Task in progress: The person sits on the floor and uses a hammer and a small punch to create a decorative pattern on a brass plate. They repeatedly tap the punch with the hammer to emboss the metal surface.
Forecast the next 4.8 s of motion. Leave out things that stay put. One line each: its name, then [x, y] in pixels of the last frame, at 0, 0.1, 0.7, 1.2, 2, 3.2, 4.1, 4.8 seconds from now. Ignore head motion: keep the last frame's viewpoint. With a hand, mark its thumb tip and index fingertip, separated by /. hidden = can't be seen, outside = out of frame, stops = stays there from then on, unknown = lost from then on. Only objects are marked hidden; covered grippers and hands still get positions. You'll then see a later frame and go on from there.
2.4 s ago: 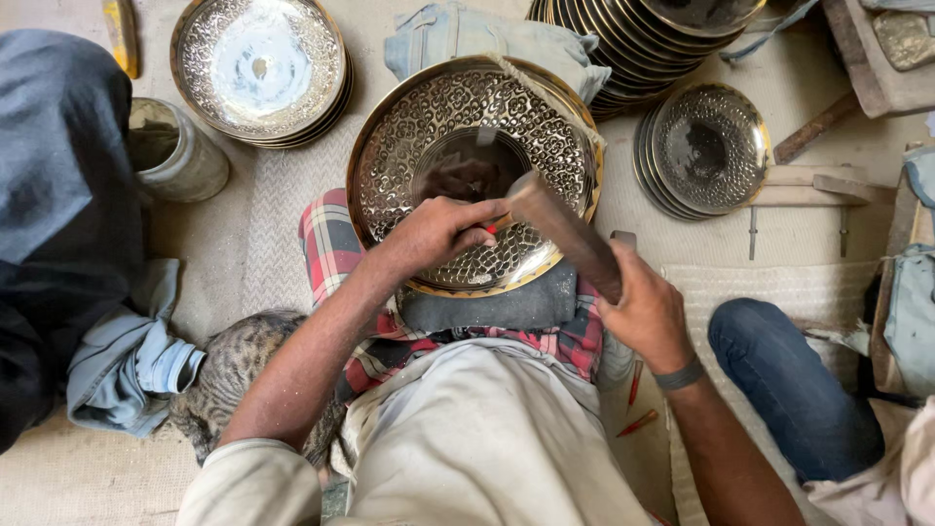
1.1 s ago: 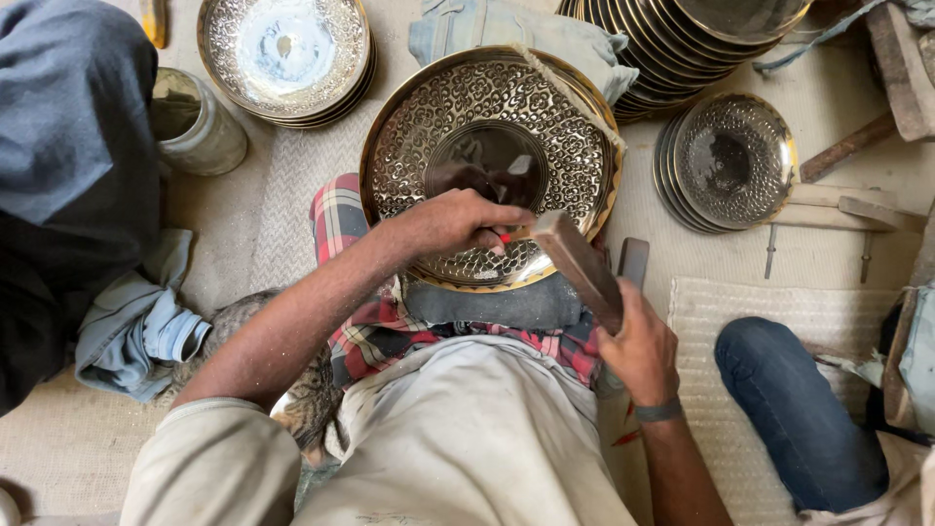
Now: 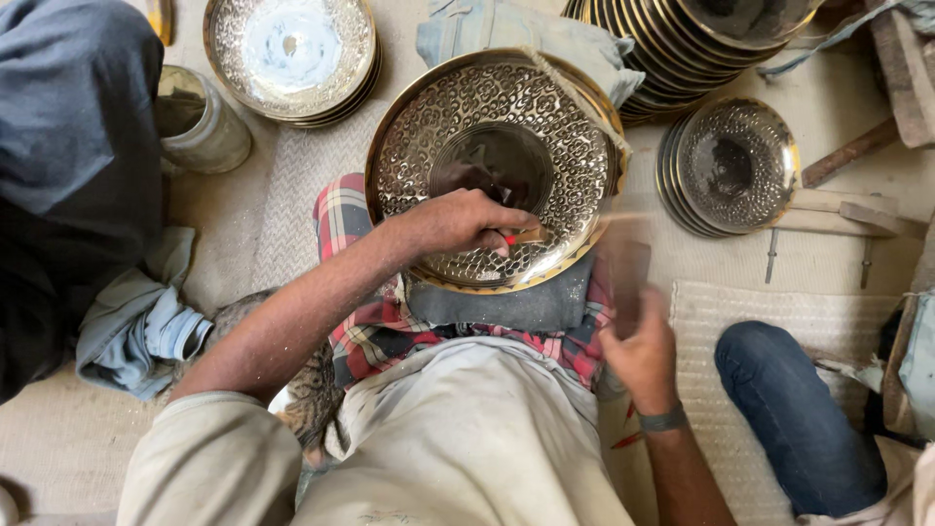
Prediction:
wooden mallet stick: [627, 285] [623, 284] [609, 290] [634, 280] [641, 290] [591, 272] [556, 243] [563, 222]
small red punch with wooden end: [516, 238] [514, 238] [513, 237] [514, 240] [383, 161] [498, 231] [464, 231] [460, 226]
left hand: [507, 254]/[537, 224] [507, 255]/[539, 220] [506, 253]/[537, 220] [504, 253]/[535, 224] [390, 172]/[372, 125] [496, 248]/[524, 219] [470, 235]/[463, 210] [468, 235]/[461, 204]
right hand: [602, 319]/[639, 287] [599, 325]/[631, 286] [591, 337]/[621, 295] [595, 330]/[628, 293] [599, 330]/[629, 304] [590, 323]/[611, 285] [580, 288]/[586, 225] [607, 270]/[597, 204]

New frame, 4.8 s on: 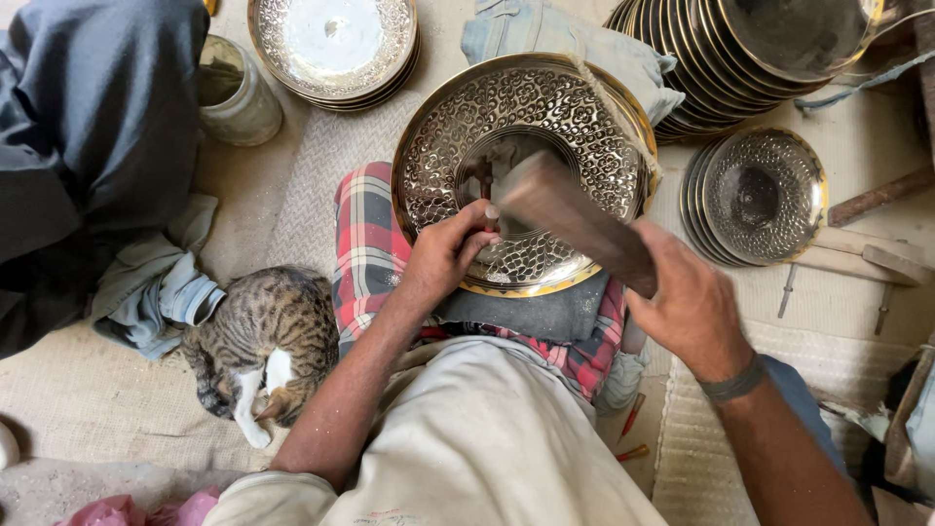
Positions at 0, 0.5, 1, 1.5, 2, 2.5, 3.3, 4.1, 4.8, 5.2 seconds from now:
wooden mallet stick: [596, 237] [609, 260] [598, 244] [704, 293] [708, 289] [612, 285] [612, 289] [612, 204] [618, 249] [616, 247]
small red punch with wooden end: [489, 228] [488, 233] [491, 227] [484, 233] [524, 246] [524, 249] [522, 246] [477, 243] stops
left hand: [496, 238]/[492, 206] [497, 239]/[497, 211] [495, 245]/[499, 208] [495, 247]/[498, 215] [519, 264]/[547, 227] [521, 265]/[549, 231] [514, 265]/[547, 231] [484, 256]/[474, 225] stops
right hand: [635, 291]/[635, 224] [636, 290]/[627, 221] [623, 292]/[632, 221] [606, 301]/[644, 266] [628, 311]/[655, 281] [626, 325]/[656, 285] [617, 327]/[649, 289] [591, 271]/[621, 188] [638, 269]/[599, 209] [622, 272]/[609, 196]

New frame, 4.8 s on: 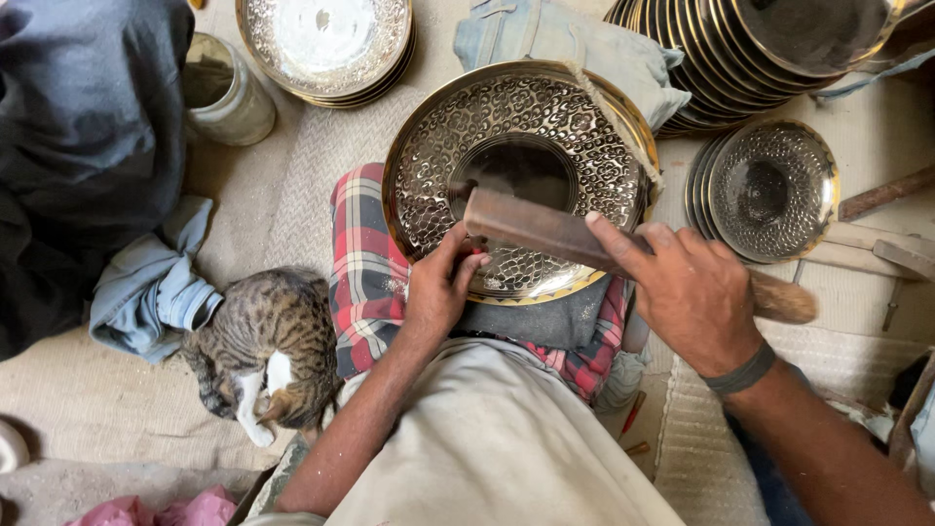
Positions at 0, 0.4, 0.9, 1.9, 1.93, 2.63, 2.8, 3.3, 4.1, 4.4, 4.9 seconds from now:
wooden mallet stick: [621, 253] [618, 255] [611, 252] [626, 257] [614, 248] [605, 247] [593, 235] [599, 247] [618, 274] [606, 239] [599, 263]
small red punch with wooden end: [476, 247] [476, 249] [477, 250] [478, 250] [478, 248] [476, 249] [477, 247] [481, 251] [485, 252] [481, 251] [450, 249]
left hand: [483, 256]/[471, 221] [485, 259]/[474, 224] [482, 258]/[473, 223] [484, 260]/[474, 222] [484, 260]/[474, 222] [484, 262]/[476, 224] [484, 262]/[476, 225] [486, 265]/[481, 227] [486, 263]/[479, 224] [484, 264]/[477, 226] [459, 261]/[452, 225]
right hand: [642, 272]/[601, 211] [625, 279]/[611, 203] [633, 272]/[601, 211] [642, 279]/[604, 212] [640, 280]/[606, 212] [632, 289]/[608, 217] [622, 290]/[610, 215] [634, 306]/[622, 229] [624, 305]/[624, 228] [621, 307]/[618, 235] [617, 319]/[644, 251]

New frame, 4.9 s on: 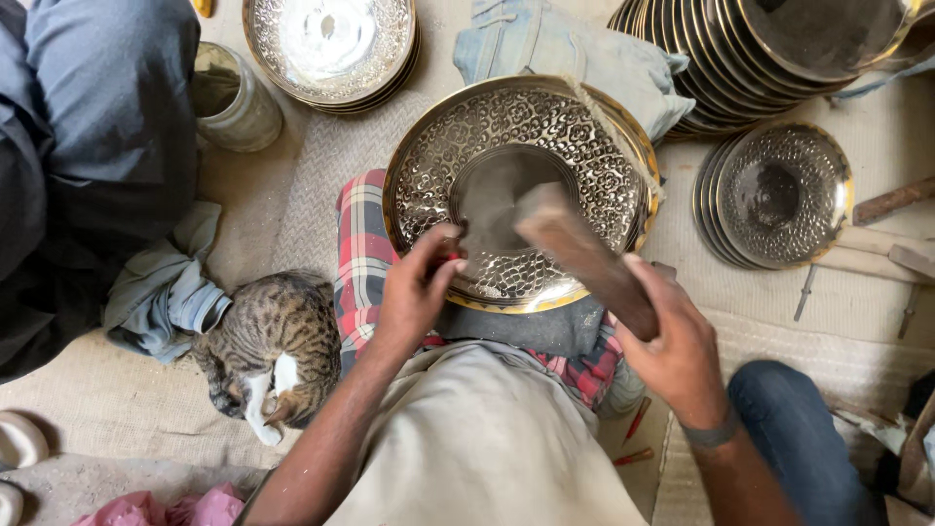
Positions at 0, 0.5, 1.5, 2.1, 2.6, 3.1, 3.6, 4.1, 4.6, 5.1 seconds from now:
wooden mallet stick: [599, 269] [582, 254] [595, 253] [599, 261] [573, 244] [581, 238] [565, 240] [662, 206] [695, 140] [667, 186]
small red punch with wooden end: [451, 253] [459, 256] [462, 256] [464, 257] [459, 255] [431, 247] [447, 250] [391, 231] [380, 208] [372, 206]
left hand: [461, 264]/[454, 228] [469, 268]/[455, 231] [468, 268]/[455, 230] [468, 268]/[452, 228] [465, 268]/[454, 230] [446, 257]/[426, 218] [458, 263]/[442, 224] [403, 240]/[376, 211] [399, 210]/[379, 196] [395, 199]/[384, 206]
right hand: [617, 325]/[644, 257] [607, 292]/[608, 229] [616, 276]/[579, 211] [605, 287]/[584, 211] [609, 295]/[580, 218] [598, 299]/[618, 229] [591, 294]/[594, 216] [624, 272]/[671, 210] [643, 215]/[706, 164] [619, 256]/[674, 209]

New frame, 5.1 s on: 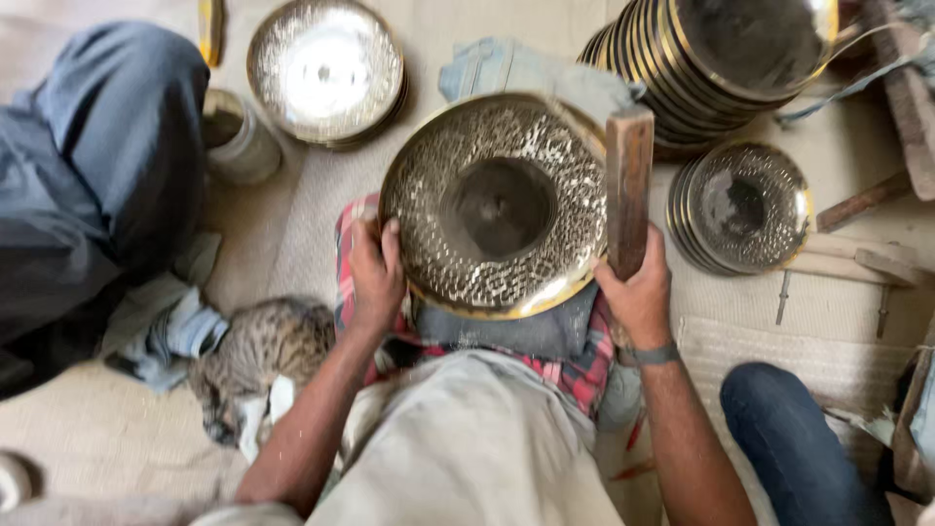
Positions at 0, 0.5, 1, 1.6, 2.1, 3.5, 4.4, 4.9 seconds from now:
wooden mallet stick: [628, 197] [610, 229] [670, 258] [671, 284] hidden hidden hidden hidden
small red punch with wooden end: [371, 226] [401, 172] [298, 164] [468, 132] [446, 131] [439, 115] [434, 271] [515, 284]
large patterned brass plate: [497, 205] [508, 204] [498, 208] [541, 235] [526, 213] [506, 229] stops
beige rope: [579, 129] hidden hidden hidden hidden [529, 172] [517, 195] [517, 195]
left hand: [391, 220]/[381, 227] [406, 173]/[400, 158] [321, 182]/[315, 167] [490, 153]/[487, 115] [474, 149]/[474, 116] [471, 131]/[461, 130] [438, 272]/[425, 230] [511, 305]/[534, 264]
right hand: [595, 262]/[637, 217] [577, 284]/[625, 242] [641, 307]/[672, 284] [655, 281]/[666, 250] [677, 269]/[678, 272] [586, 175]/[587, 166] [650, 248]/[655, 239] [646, 380]/[642, 361]

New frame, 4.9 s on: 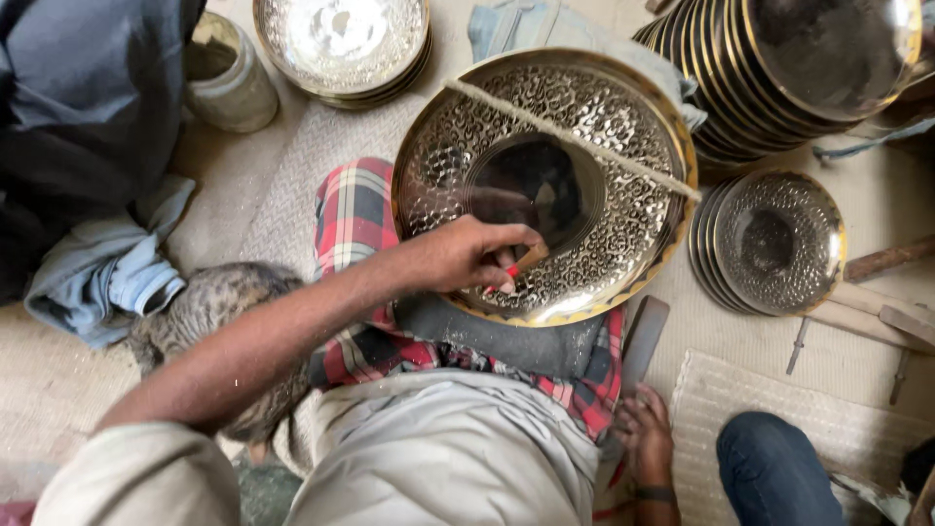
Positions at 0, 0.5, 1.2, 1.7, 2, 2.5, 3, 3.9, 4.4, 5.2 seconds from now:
wooden mallet stick: hidden hidden [623, 344] [610, 343] [662, 350] [665, 347] [661, 320] [572, 231] [580, 228] [703, 225]
small red punch with wooden end: [517, 267] [521, 283] [525, 289] [523, 287] [522, 290] [521, 286] [446, 270] [457, 262] [458, 264] [454, 223]
left hand: [510, 289]/[541, 248] [512, 302]/[550, 263] [513, 307]/[556, 271] [508, 306]/[554, 272] [507, 305]/[552, 274] [513, 297]/[553, 269] [462, 270]/[439, 234] [470, 279]/[452, 241] [471, 279]/[456, 244] [461, 238]/[448, 195]
right hand: [630, 394]/[627, 374] [615, 371]/[600, 358] [611, 386]/[643, 356] [612, 394]/[644, 360] [618, 398]/[650, 360] [632, 390]/[663, 368] [606, 378]/[641, 327] [632, 290]/[585, 211] [640, 296]/[593, 217] [627, 273]/[696, 233]

